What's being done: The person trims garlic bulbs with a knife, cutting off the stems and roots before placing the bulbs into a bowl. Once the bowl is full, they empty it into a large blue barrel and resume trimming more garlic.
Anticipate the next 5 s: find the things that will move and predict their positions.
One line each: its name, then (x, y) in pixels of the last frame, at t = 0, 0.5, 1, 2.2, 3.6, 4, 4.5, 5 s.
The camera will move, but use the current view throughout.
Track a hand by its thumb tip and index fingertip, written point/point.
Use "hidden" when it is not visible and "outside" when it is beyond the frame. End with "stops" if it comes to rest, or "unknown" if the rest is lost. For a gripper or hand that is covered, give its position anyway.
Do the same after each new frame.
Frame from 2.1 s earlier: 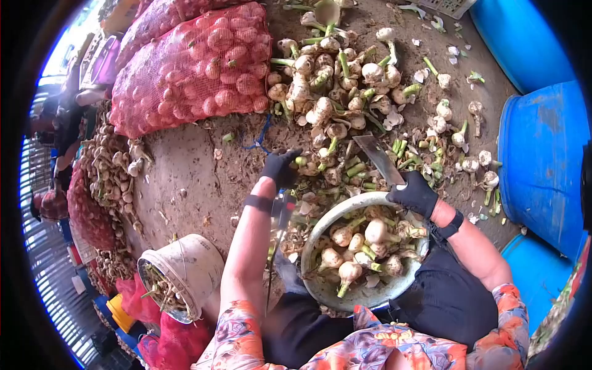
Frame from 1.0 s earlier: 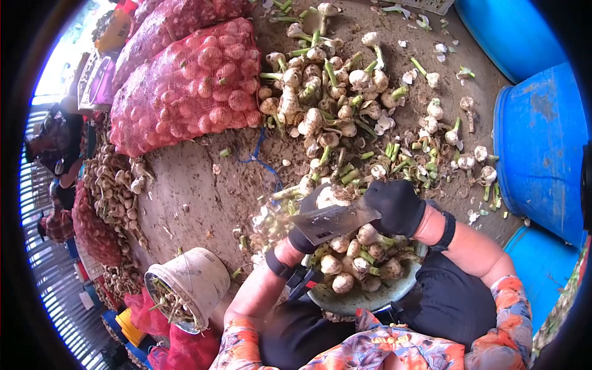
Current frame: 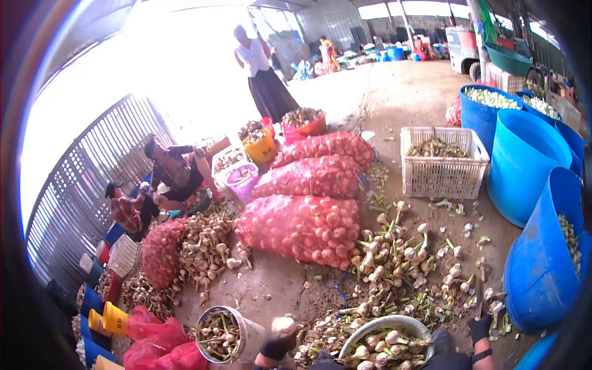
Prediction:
cleaver knife: (480, 298) (494, 321) hidden (412, 265) (414, 286) (392, 294) (390, 302) (418, 282)
garlic bulb: (283, 327) (243, 364) (221, 368) (384, 311) hidden hidden hidden hidden
garlic bulb: (384, 280) (384, 280) (384, 280) (384, 280) (385, 287) (394, 286) (391, 292) (393, 284)
left hand: (296, 328)/(297, 321) (245, 369)/(250, 362) outside/(231, 362) (388, 303)/(393, 301) (383, 290)/(383, 283) (396, 297)/(396, 284) (395, 307)/(398, 295) (397, 298)/(401, 286)
right hand: (470, 321)/(474, 315) (480, 345)/(485, 338) (490, 333)/(495, 325) (405, 291)/(409, 288) (417, 301)/(419, 300) (408, 296)/(411, 293) (403, 303)/(405, 299) (414, 298)/(418, 298)

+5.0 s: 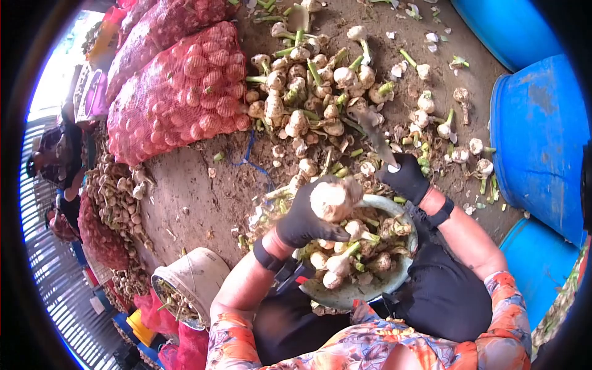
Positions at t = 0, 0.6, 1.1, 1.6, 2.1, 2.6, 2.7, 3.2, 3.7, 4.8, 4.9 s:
cleaver knife: (376, 139) (373, 151) (343, 191) (370, 151) (351, 181) (327, 221) (330, 219) (374, 145) (372, 143) (362, 162) (354, 167)
garlic bulb: (331, 200) (332, 234) (326, 225) hidden hidden hidden hidden hidden hidden hidden hidden
garlic bulb: (308, 167) (308, 167) (308, 167) (308, 167) (294, 181) (323, 198) (324, 198) (303, 183) (333, 239) hidden hidden
garlic bulb: hidden hidden hidden hidden hidden (306, 171) (306, 171) (306, 171) (306, 171) (311, 167) (316, 165)
left hand: (351, 236)/(350, 188) (346, 224)/(354, 214) (336, 206)/(338, 210) (313, 206)/(307, 186) (310, 198)/(297, 168) (337, 224)/(329, 190) (342, 226)/(336, 195) (277, 178)/(314, 164) (338, 228)/(340, 225) (305, 178)/(304, 159) (308, 180)/(305, 159)
right hand: (377, 173)/(384, 170) (375, 198)/(374, 189) (365, 217)/(368, 206) (380, 193)/(383, 189) (367, 201)/(370, 196) (356, 215)/(354, 206) (358, 215)/(355, 207) (362, 194)/(367, 190) (373, 194)/(377, 188) (376, 198)/(380, 192) (371, 198)/(375, 191)

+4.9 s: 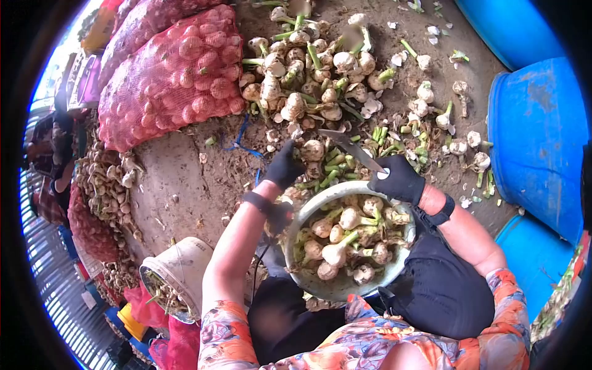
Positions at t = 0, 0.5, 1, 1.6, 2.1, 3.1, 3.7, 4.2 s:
cleaver knife: (353, 151) (343, 157) (330, 191) (379, 149) (338, 211) (367, 122) (359, 151) (372, 141)
garlic bulb: (312, 151) (330, 155) (327, 170) (333, 189) (330, 187) (343, 177) (350, 249) hidden
left hand: (303, 165)/(301, 143) (328, 173)/(328, 167) (345, 196)/(342, 173) (344, 223)/(352, 184) (344, 224)/(351, 203) (338, 180)/(337, 161) (357, 260)/(364, 232) (311, 168)/(315, 157)
right hand: (371, 183)/(374, 177) (370, 175)/(372, 173) (365, 191)/(365, 184) (386, 163)/(389, 161) (360, 206)/(360, 196) (361, 166)/(357, 171) (377, 182)/(380, 176) (382, 177)/(387, 172)

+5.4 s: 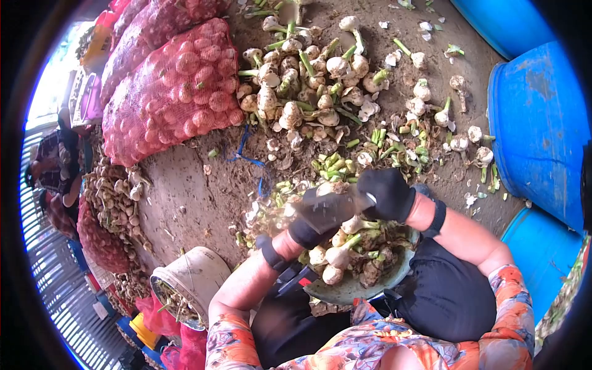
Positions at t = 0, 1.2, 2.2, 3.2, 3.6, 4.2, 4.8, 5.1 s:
cleaver knife: (331, 209) (338, 207) (367, 128) (371, 142) (356, 148) (338, 192) (380, 135) (395, 125)
garlic bulb: (331, 191) (333, 194) (341, 215) hidden hidden hidden hidden hidden
garlic bulb: (290, 116) (290, 116) (290, 116) (292, 111) (313, 128) (340, 168) (343, 153) (351, 189)
left hand: (343, 226)/(350, 203) (344, 217)/(351, 212) (346, 206)/(350, 209) (306, 117)/(287, 119) (316, 139)/(313, 119) (355, 195)/(343, 157) (355, 168)/(347, 138) (353, 182)/(360, 177)
right hand: (359, 201)/(360, 194) (362, 198)/(367, 188) (373, 179)/(376, 168) (381, 184)/(382, 179) (380, 167)/(387, 163) (370, 189)/(370, 180) (370, 190)/(363, 166) (389, 174)/(391, 164)

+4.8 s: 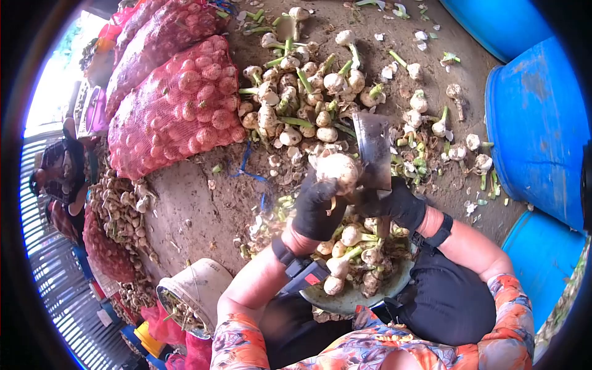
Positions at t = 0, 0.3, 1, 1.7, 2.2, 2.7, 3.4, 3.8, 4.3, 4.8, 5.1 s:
cleaver knife: (373, 153) (388, 141) (363, 182) (403, 146) (427, 140) (412, 175) (403, 199) (424, 192) (436, 164) (435, 159) (435, 166)
garlic bulb: (337, 173) (346, 205) (345, 231) hidden hidden hidden hidden hidden hidden hidden hidden
garlic bulb: (327, 134) (327, 134) (327, 134) (339, 138) (382, 176) (394, 174) (402, 187) (402, 195) (417, 186) (404, 188) (393, 201)
left hand: (348, 186)/(341, 157) (348, 198)/(356, 193) (343, 238)/(354, 228) (347, 146)/(334, 136) (396, 189)/(390, 157) (411, 188)/(402, 162) (416, 211)/(429, 194) (411, 211)/(421, 195) (443, 206)/(434, 191) (419, 194)/(420, 185) (406, 206)/(401, 203)
right hand: (364, 206)/(357, 183) (383, 189)/(385, 179) (382, 213)/(386, 204) (410, 187)/(409, 178) (416, 181)/(418, 171) (429, 194)/(433, 190) (426, 200)/(428, 196) (441, 196)/(443, 192) (433, 194)/(434, 193) (437, 194)/(439, 187) (436, 186)/(439, 176)

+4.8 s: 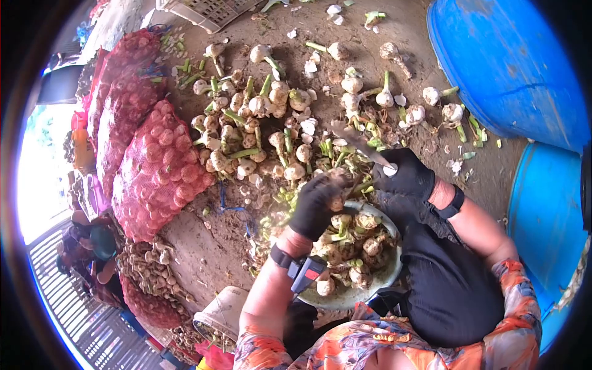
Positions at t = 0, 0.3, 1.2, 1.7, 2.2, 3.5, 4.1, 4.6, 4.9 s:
cleaver knife: (362, 146) (367, 153) (352, 152) (313, 176) (345, 155) (354, 147) (359, 172) (357, 156) (362, 148)
garlic bulb: (277, 140) (277, 140) (279, 138) (313, 157) (333, 190) (344, 184) (335, 194) hidden hidden
left hand: (348, 193)/(351, 181) (352, 203)/(349, 201) (284, 139)/(271, 135) (316, 163)/(303, 140) (349, 208)/(343, 178) (349, 194)/(353, 184) (333, 182)/(339, 182) (312, 168)/(300, 154) (306, 162)/(295, 150)
right hand: (377, 183)/(378, 174) (373, 174)/(375, 162) (372, 187)/(370, 175) (354, 170)/(354, 163) (377, 165)/(374, 159) (371, 182)/(370, 166) (371, 198)/(368, 182) (373, 186)/(376, 176) (376, 180)/(376, 168)

